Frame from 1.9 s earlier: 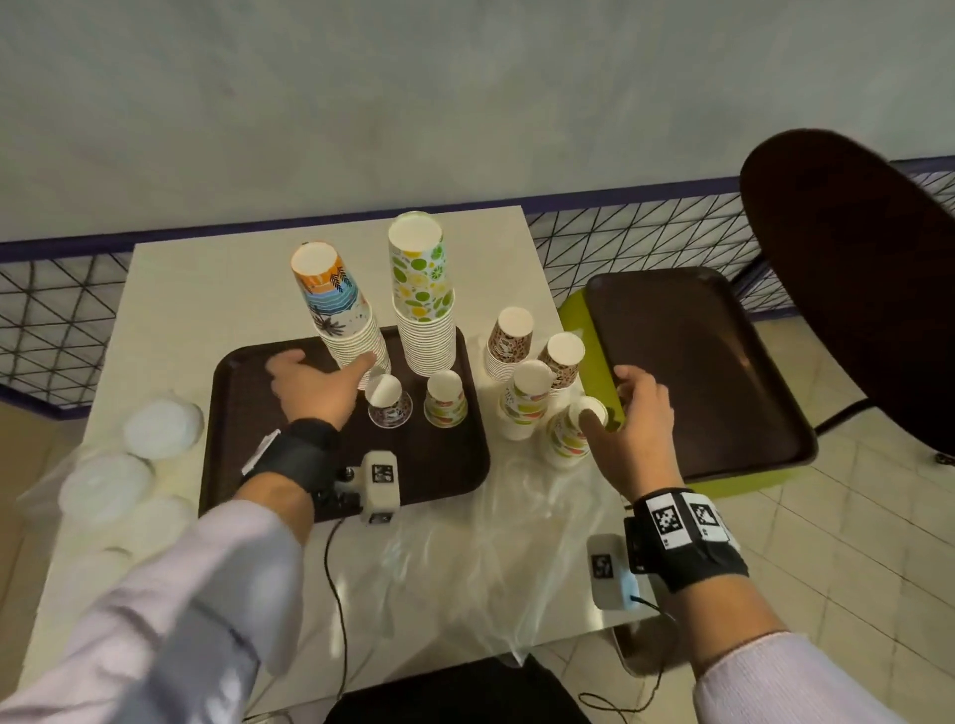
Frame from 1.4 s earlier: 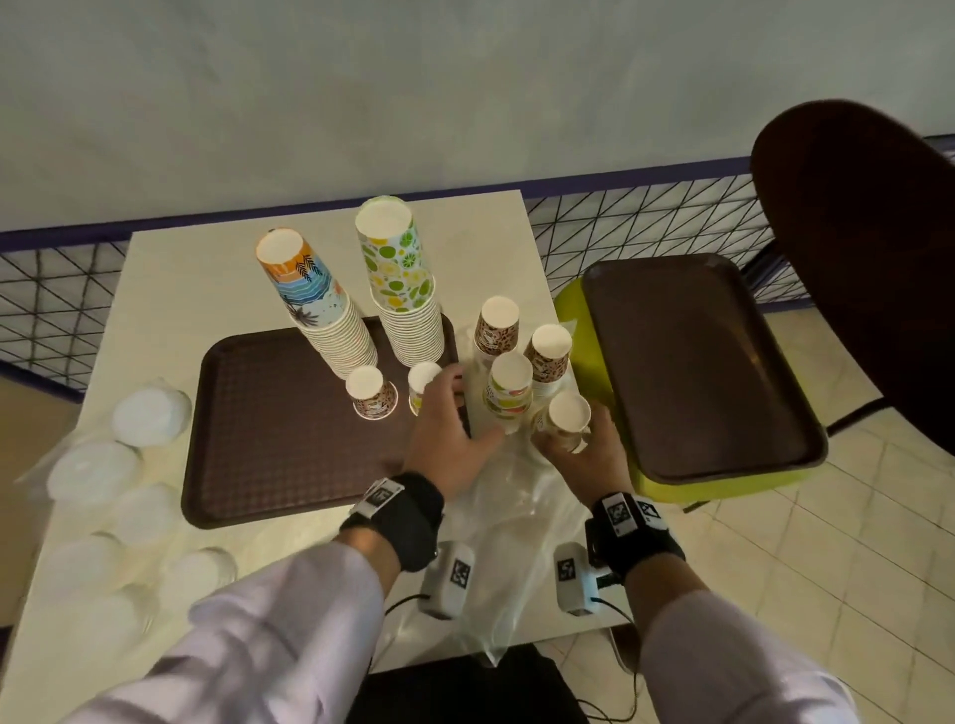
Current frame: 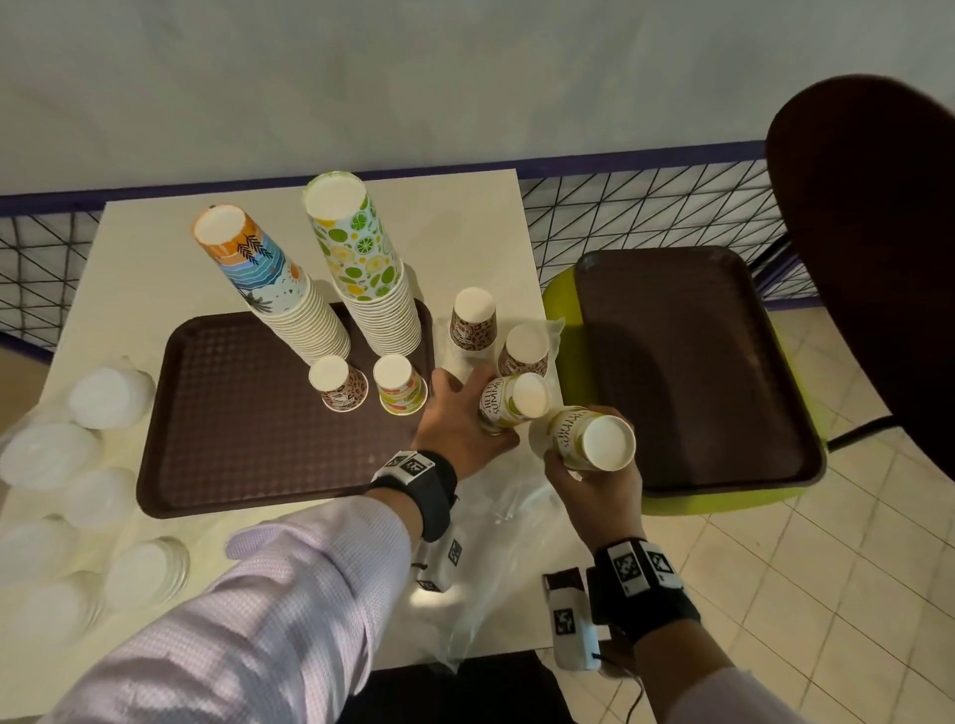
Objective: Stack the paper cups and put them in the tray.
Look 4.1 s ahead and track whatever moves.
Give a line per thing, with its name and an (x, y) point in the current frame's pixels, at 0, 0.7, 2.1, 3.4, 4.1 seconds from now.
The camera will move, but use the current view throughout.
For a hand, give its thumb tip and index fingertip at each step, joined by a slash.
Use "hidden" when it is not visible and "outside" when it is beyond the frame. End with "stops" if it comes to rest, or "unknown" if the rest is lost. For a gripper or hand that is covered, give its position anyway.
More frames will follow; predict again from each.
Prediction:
short stack of green-banded paper cups: (585, 439) (445, 358) (373, 388) hidden hidden
short stack of green-banded paper cups: (510, 400) (319, 417) (339, 318) (367, 346) (367, 346)
stack of leopard-print paper cups: (524, 352) (524, 352) (524, 352) (520, 366) (498, 390)
left hand: (517, 439)/(495, 377) (364, 431)/(323, 392) (378, 338)/(331, 291) (469, 440)/(438, 428) (512, 450)/(478, 358)
right hand: (547, 462)/(590, 415) (420, 391)/(451, 344) (509, 405)/(518, 380) (502, 394)/(525, 344) (480, 409)/(503, 364)

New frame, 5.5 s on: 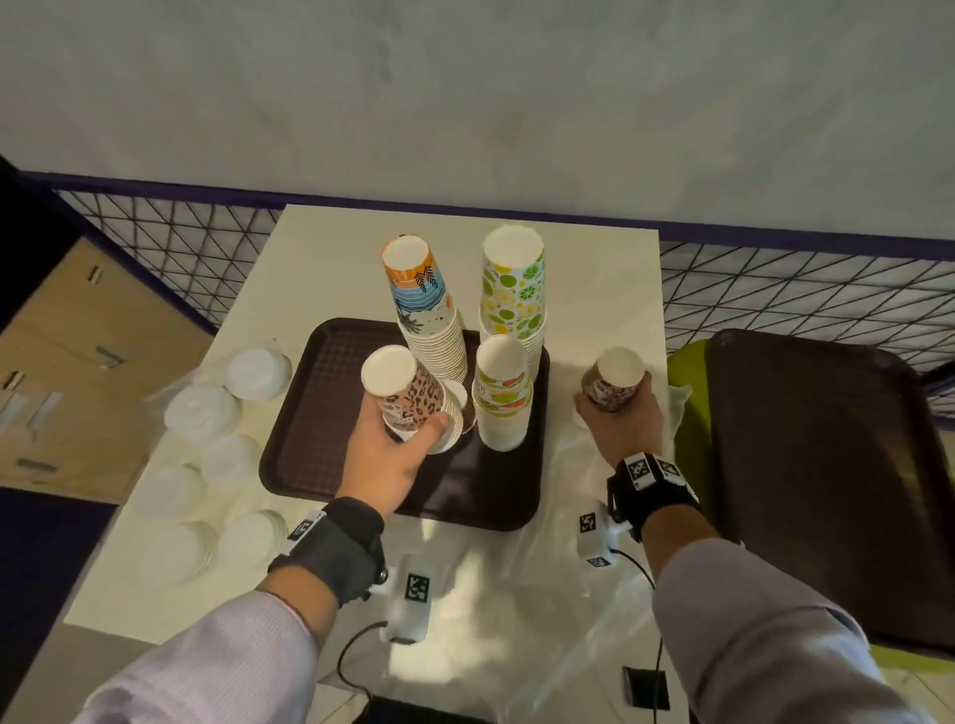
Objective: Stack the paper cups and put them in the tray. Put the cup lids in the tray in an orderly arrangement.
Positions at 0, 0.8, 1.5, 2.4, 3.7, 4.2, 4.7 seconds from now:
stack of leopard-print paper cups: (409, 394) (422, 390) (308, 470) (308, 470) hidden hidden hidden
stack of leopard-print paper cups: (612, 381) (580, 482) (411, 449) (433, 370) (438, 379) stops
stack of white cup lids: (176, 554) (176, 554) (176, 554) (176, 554) (176, 554) (180, 550) (195, 551)
left hand: (442, 420)/(408, 384) (468, 419)/(434, 379) (448, 491)/(434, 442) (458, 408)/(421, 364) (174, 572)/(139, 555) (176, 552)/(150, 542) (193, 551)/(162, 535)
right hand: (575, 399)/(622, 374) (545, 515)/(571, 479) (404, 518)/(434, 432) (473, 562)/(469, 557) (195, 574)/(220, 508) (219, 543)/(235, 504) (221, 553)/(246, 494)

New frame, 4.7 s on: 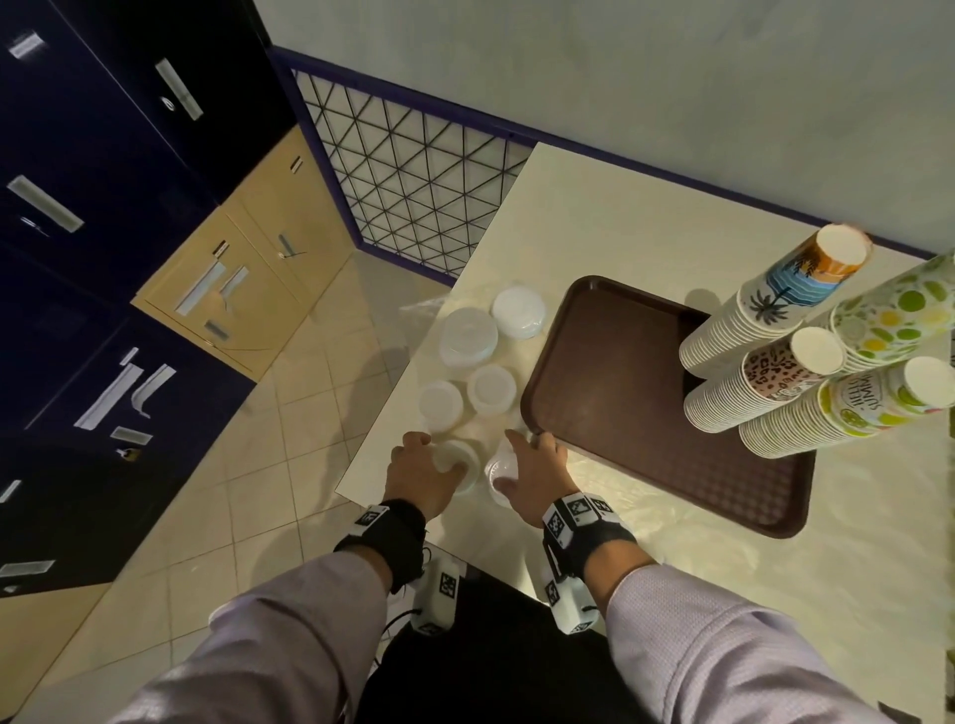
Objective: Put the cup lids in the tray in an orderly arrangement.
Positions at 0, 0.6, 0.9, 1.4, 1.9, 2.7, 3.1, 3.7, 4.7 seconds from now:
stack of white cup lids: (504, 472) (508, 481) (533, 463) (589, 435) (652, 409) (627, 411) (619, 411) (621, 418) (676, 452)
stack of white cup lids: (455, 464) (449, 473) (442, 475) (480, 436) (568, 408) (560, 388) (557, 395) (560, 402) (603, 413)
left hand: (465, 465)/(426, 441) (467, 473)/(433, 454) (456, 478)/(432, 464) (496, 429)/(483, 393) (577, 383)/(580, 378) (568, 359)/(557, 361) (566, 365)/(552, 370) (567, 375)/(557, 377) (612, 384)/(604, 385)
right hand: (496, 475)/(512, 426) (493, 488)/(508, 451) (514, 461)/(526, 437) (593, 421)/(579, 408) (666, 401)/(661, 379) (634, 402)/(631, 384) (629, 405)/(636, 398) (626, 421)/(648, 389) (659, 466)/(670, 419)

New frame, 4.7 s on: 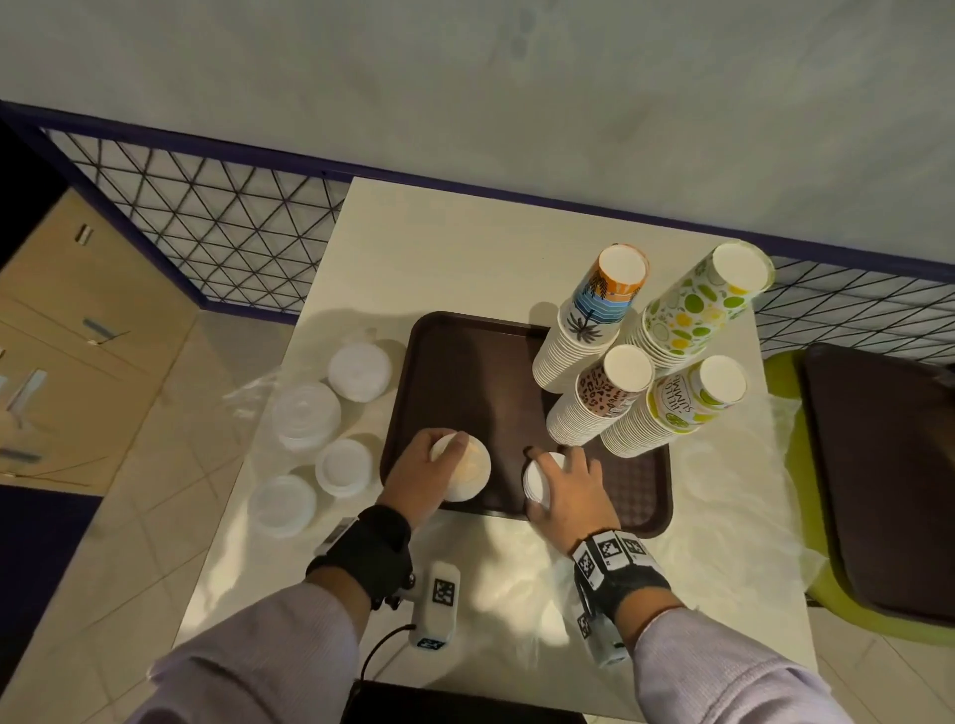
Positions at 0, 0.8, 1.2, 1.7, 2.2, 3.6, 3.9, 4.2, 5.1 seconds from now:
stack of white cup lids: (546, 479) (575, 511) hidden hidden hidden hidden hidden hidden hidden
stack of white cup lids: (461, 466) (568, 487) (577, 480) (570, 488) (574, 483) (608, 487) stops
left hand: (460, 435)/(457, 434) (578, 458)/(562, 449) (574, 469)/(561, 454) (567, 471)/(550, 459) (581, 469)/(555, 460) (609, 472)/(599, 479) (610, 467)/(588, 470) (537, 448)/(531, 452) (275, 488)/(249, 490)
right hand: (531, 501)/(533, 448) (583, 487)/(580, 466) (597, 477)/(591, 460) (590, 486)/(586, 460) (601, 469)/(593, 461) (640, 474)/(625, 474) (645, 478)/(630, 481) (648, 493)/(650, 503) (329, 476)/(351, 441)

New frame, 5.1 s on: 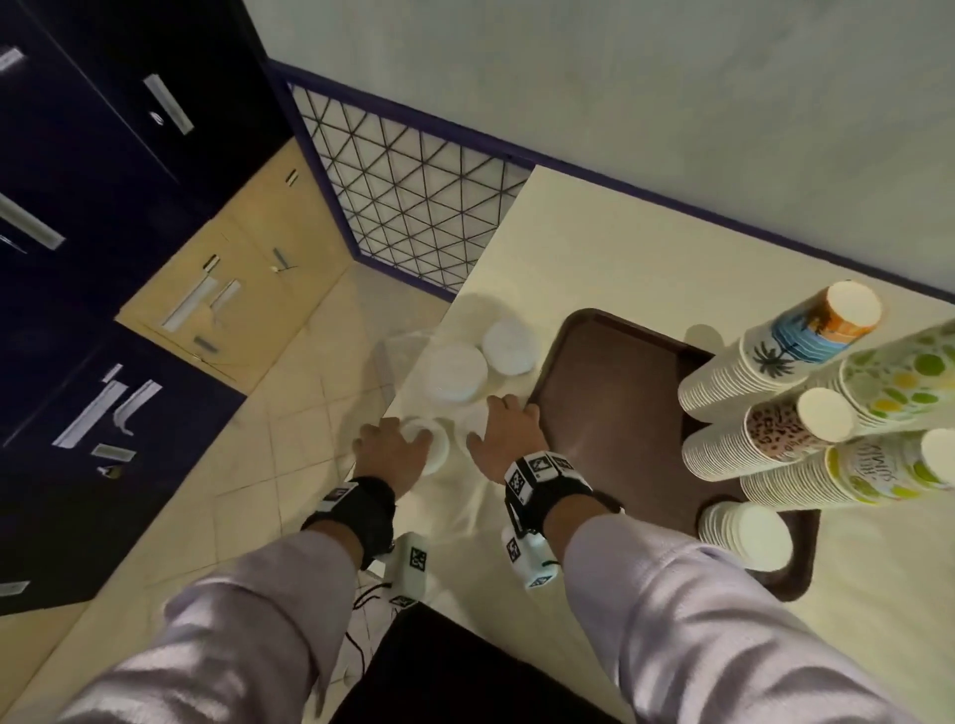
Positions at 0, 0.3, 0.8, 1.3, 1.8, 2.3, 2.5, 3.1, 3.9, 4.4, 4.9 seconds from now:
stack of translucent white cup lids: (425, 445) (425, 442) (429, 447) (429, 460) (495, 454) (600, 457) (626, 466) (652, 463) (659, 486) (669, 486) (665, 494)
stack of translucent white cup lids: (472, 427) (470, 424) (471, 430) (503, 440) (582, 477) (681, 509) (708, 522) (699, 529) (769, 553) (773, 558) (768, 567)
left hand: (422, 430)/(395, 424) (437, 438)/(399, 424) (449, 449)/(402, 433) (453, 464)/(414, 454) (513, 445)/(494, 430) (619, 441)/(597, 446) (639, 448)/(625, 459) (673, 459)/(648, 448) (673, 486)/(645, 448) (696, 528)/(671, 444) (672, 531)/(664, 460)
right hand: (471, 433)/(492, 408) (464, 436)/(486, 404) (468, 447)/(491, 418) (506, 439)/(517, 418) (603, 470)/(588, 457) (711, 509)/(689, 490) (740, 523)/(714, 502) (722, 524)/(708, 495) (802, 553)/(783, 520) (806, 559)/(778, 525) (799, 566)/(777, 538)

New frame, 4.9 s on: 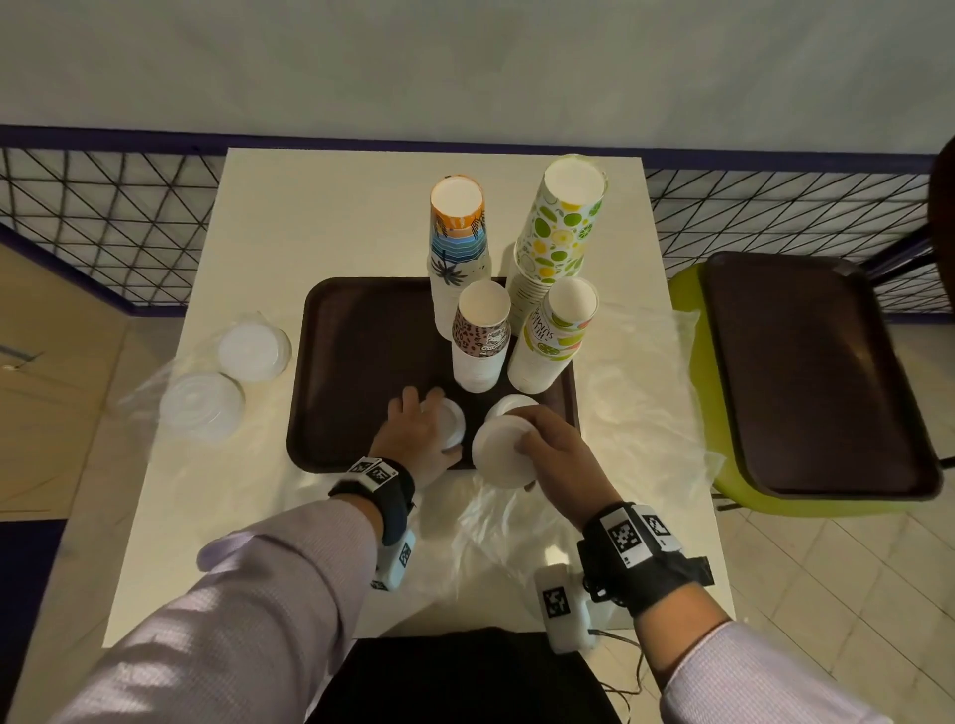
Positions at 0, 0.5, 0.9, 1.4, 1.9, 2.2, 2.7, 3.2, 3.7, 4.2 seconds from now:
stack of translucent white cup lids: (446, 422) (441, 424) (430, 410) hidden hidden hidden hidden hidden hidden hidden
stack of translucent white cup lids: (504, 451) (499, 455) (455, 437) (412, 420) (415, 416) (412, 418) (416, 421) (416, 420) (421, 423) (442, 423)
left hand: (462, 452)/(437, 393) (469, 451)/(429, 378) (417, 434)/(423, 413) (404, 414)/(403, 400) (412, 408)/(413, 396) (408, 410)/(411, 401) (410, 414)/(409, 403) (418, 416)/(412, 407) (423, 419)/(413, 404) (446, 421)/(430, 405)
right hand: (520, 439)/(504, 423) (515, 444)/(497, 426) (465, 430)/(464, 397) (430, 423)/(446, 398) (426, 426)/(443, 408) (429, 423)/(443, 409) (435, 424)/(451, 406) (434, 418)/(452, 407) (490, 442)/(490, 416) (493, 451)/(505, 406)

